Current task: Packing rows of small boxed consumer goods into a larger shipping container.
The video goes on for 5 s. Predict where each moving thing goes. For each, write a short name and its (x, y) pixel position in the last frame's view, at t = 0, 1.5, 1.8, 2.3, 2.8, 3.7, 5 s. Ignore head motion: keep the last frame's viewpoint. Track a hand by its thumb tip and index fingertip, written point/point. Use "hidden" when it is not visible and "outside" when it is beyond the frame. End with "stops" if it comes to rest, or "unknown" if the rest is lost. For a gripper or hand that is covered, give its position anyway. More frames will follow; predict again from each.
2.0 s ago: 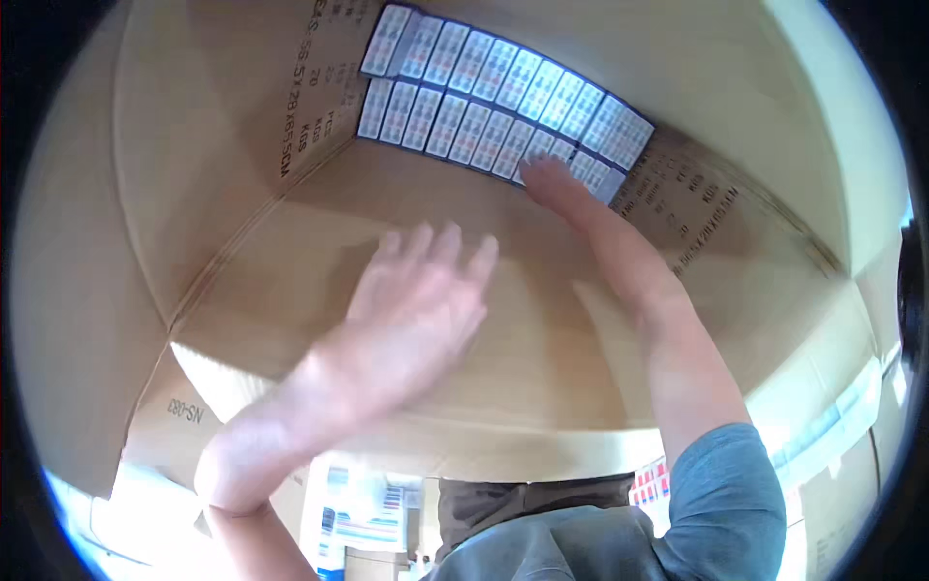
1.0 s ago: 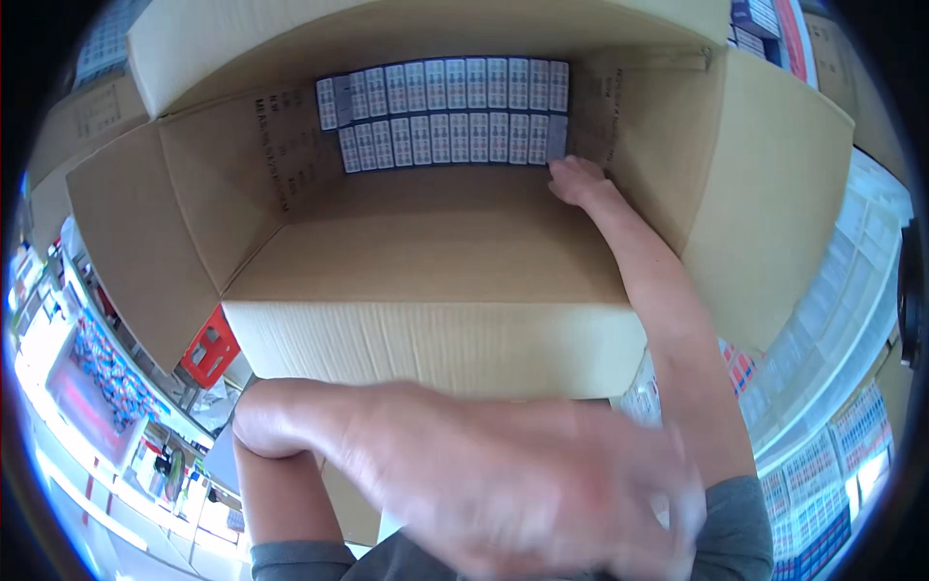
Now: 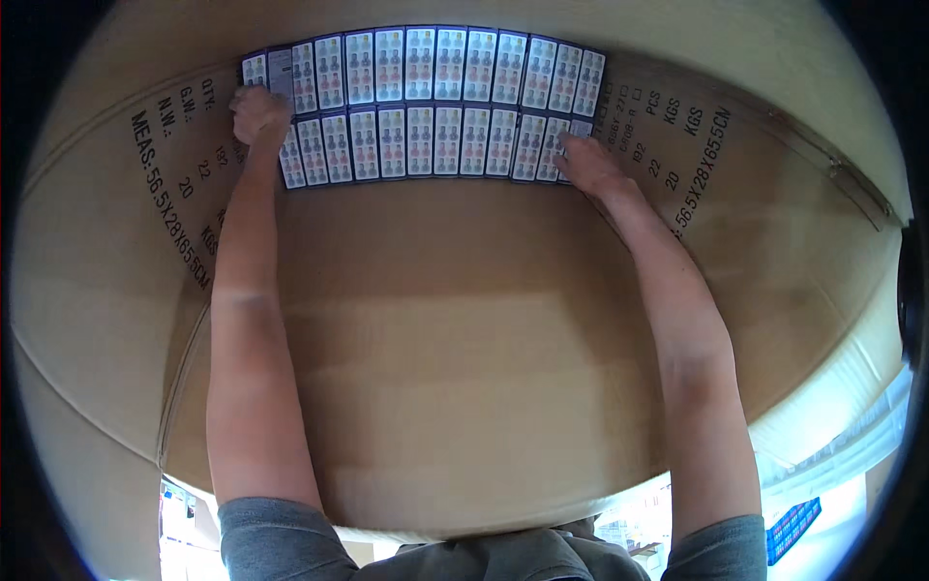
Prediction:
small purple and white mini fan box: (267, 80) (281, 118) (281, 117) (285, 119) (281, 120) (292, 119) (278, 162)
left hand: (284, 90)/(248, 98) (293, 139)/(262, 131) (290, 138)/(257, 133) (295, 137)/(262, 131) (291, 140)/(255, 134) (303, 139)/(266, 132) (282, 158)/(269, 157)
right hand: (561, 158)/(566, 142) (552, 166)/(547, 139) (537, 165)/(528, 141) (556, 166)/(552, 144) (566, 173)/(573, 152) (589, 129)/(602, 101) (491, 166)/(480, 173)

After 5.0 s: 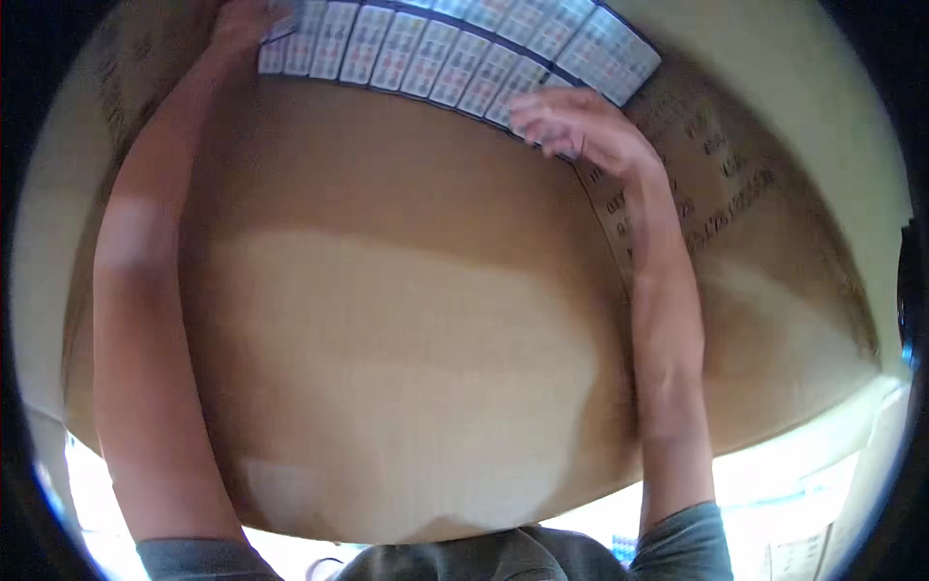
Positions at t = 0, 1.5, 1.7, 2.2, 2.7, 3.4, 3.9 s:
small purple and white mini fan box: (280, 16) hidden hidden (304, 26) (316, 10) (316, 11) (300, 9)
right hand: (540, 107)/(518, 109) (539, 346)/(542, 318) (534, 266)/(526, 237) (624, 115)/(650, 95) (621, 118)/(637, 76) (603, 83)/(590, 51) (585, 80)/(573, 44)

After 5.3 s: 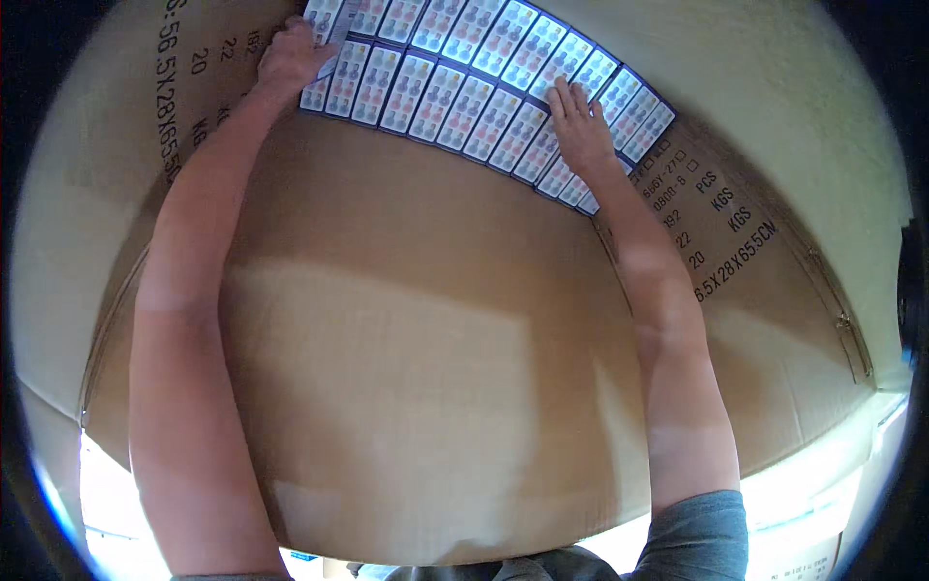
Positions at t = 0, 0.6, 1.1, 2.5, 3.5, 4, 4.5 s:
small purple and white mini fan box: (330, 25) (351, 30) (372, 43) (365, 45) (355, 48) stops
left hand: (335, 47)/(301, 32) (348, 60)/(317, 38) (366, 72)/(333, 47) (360, 72)/(331, 46) (349, 75)/(321, 51) (348, 76)/(319, 53) (350, 78)/(326, 52)
right hand: (567, 122)/(556, 88) (576, 121)/(561, 85) (573, 122)/(564, 89) (582, 123)/(573, 85) (619, 153)/(634, 117) (609, 140)/(604, 103) (575, 120)/(566, 85)

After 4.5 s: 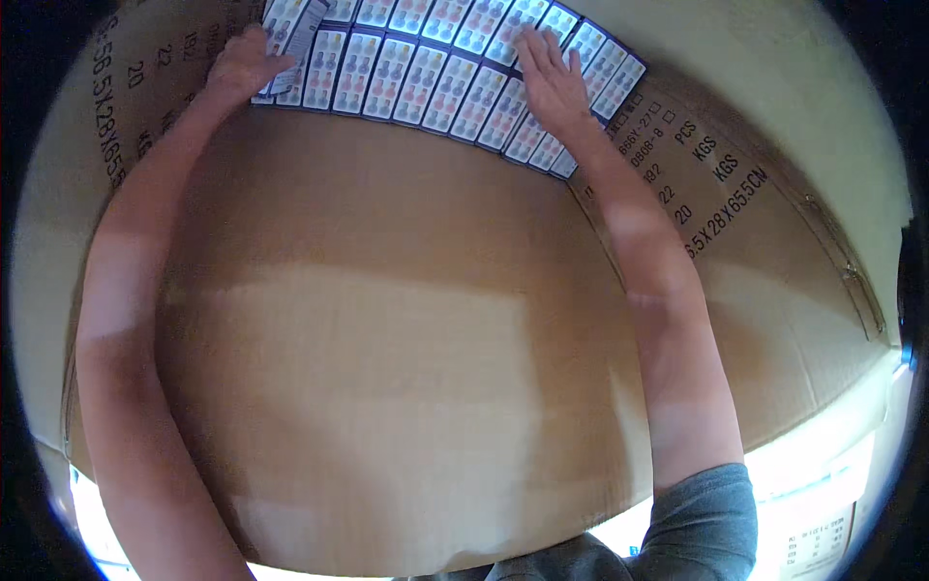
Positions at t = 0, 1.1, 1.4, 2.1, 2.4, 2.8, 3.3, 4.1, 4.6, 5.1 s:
small purple and white mini fan box: (293, 35) outside (786, 526) (740, 382) (774, 360) (771, 286) (788, 280) (799, 272) (709, 381) (674, 381)
white paper slip: hidden hidden hidden (697, 380) (697, 380) (697, 380) (698, 369) (757, 298) stops
right hand: (542, 76)/(527, 40) outside (763, 550)/(770, 533) (735, 399)/(726, 385) (761, 365)/(753, 357) (737, 361)/(733, 358) (683, 375)/(677, 375) (675, 404)/(669, 407) (672, 391)/(661, 387) (677, 387)/(667, 380)

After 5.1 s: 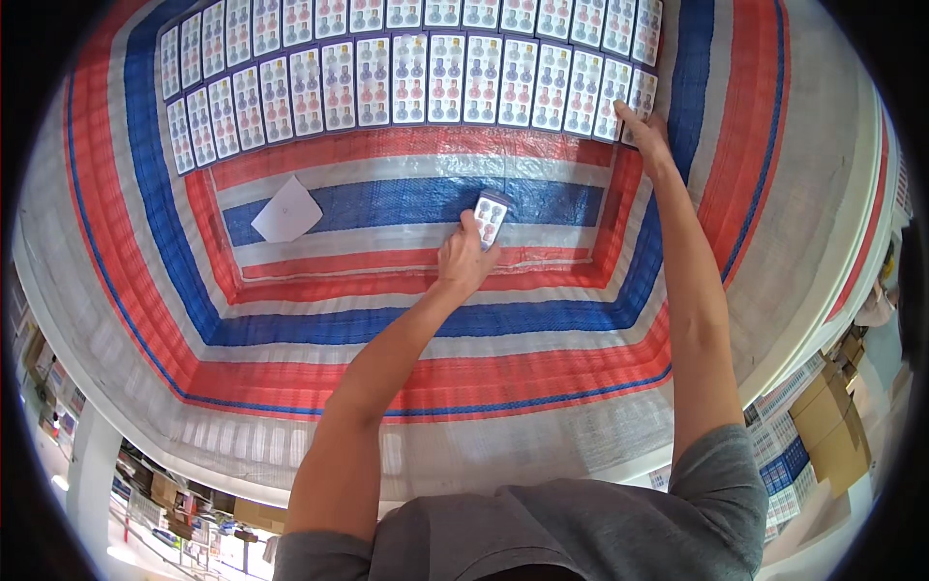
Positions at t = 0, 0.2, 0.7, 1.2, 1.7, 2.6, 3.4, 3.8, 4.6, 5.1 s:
small purple and white mini fan box: (491, 218) (415, 213) (214, 308) (262, 540) (282, 429) (271, 319) stops
left hand: (493, 240)/(469, 217) (428, 241)/(398, 222) (234, 303)/(215, 288) (262, 555)/(263, 547) (297, 393)/(299, 392) (295, 275)/(291, 282) (294, 277)/(296, 281) (299, 278)/(294, 282) (299, 281)/(292, 280) (300, 281)/(301, 279)
right hand: (619, 103)/(625, 103) (619, 106)/(622, 110) (645, 103)/(652, 104) (418, 274)/(426, 225) (268, 475)/(256, 451) (292, 508)/(267, 488) (297, 512)/(270, 493) unknown

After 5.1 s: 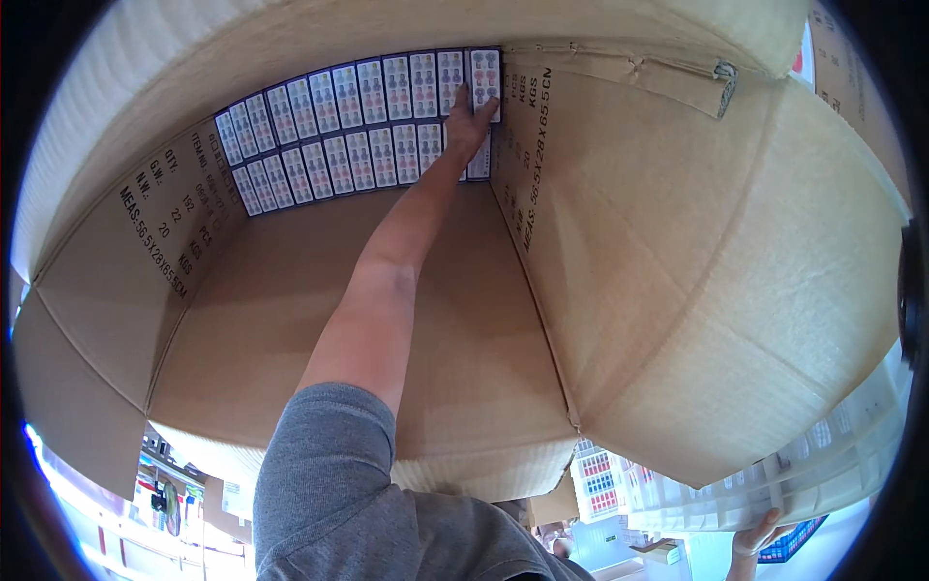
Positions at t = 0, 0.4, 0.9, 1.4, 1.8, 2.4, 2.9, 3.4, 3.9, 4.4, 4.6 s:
left hand: (495, 102)/(462, 86) (497, 109)/(459, 95) (461, 141)/(438, 138) (454, 162)/(421, 151) (445, 165)/(410, 148) (622, 344)/(608, 285) (845, 416)/(852, 396) (766, 289)/(770, 264) (773, 265)/(780, 249) (770, 266)/(776, 250) (769, 268)/(773, 253)

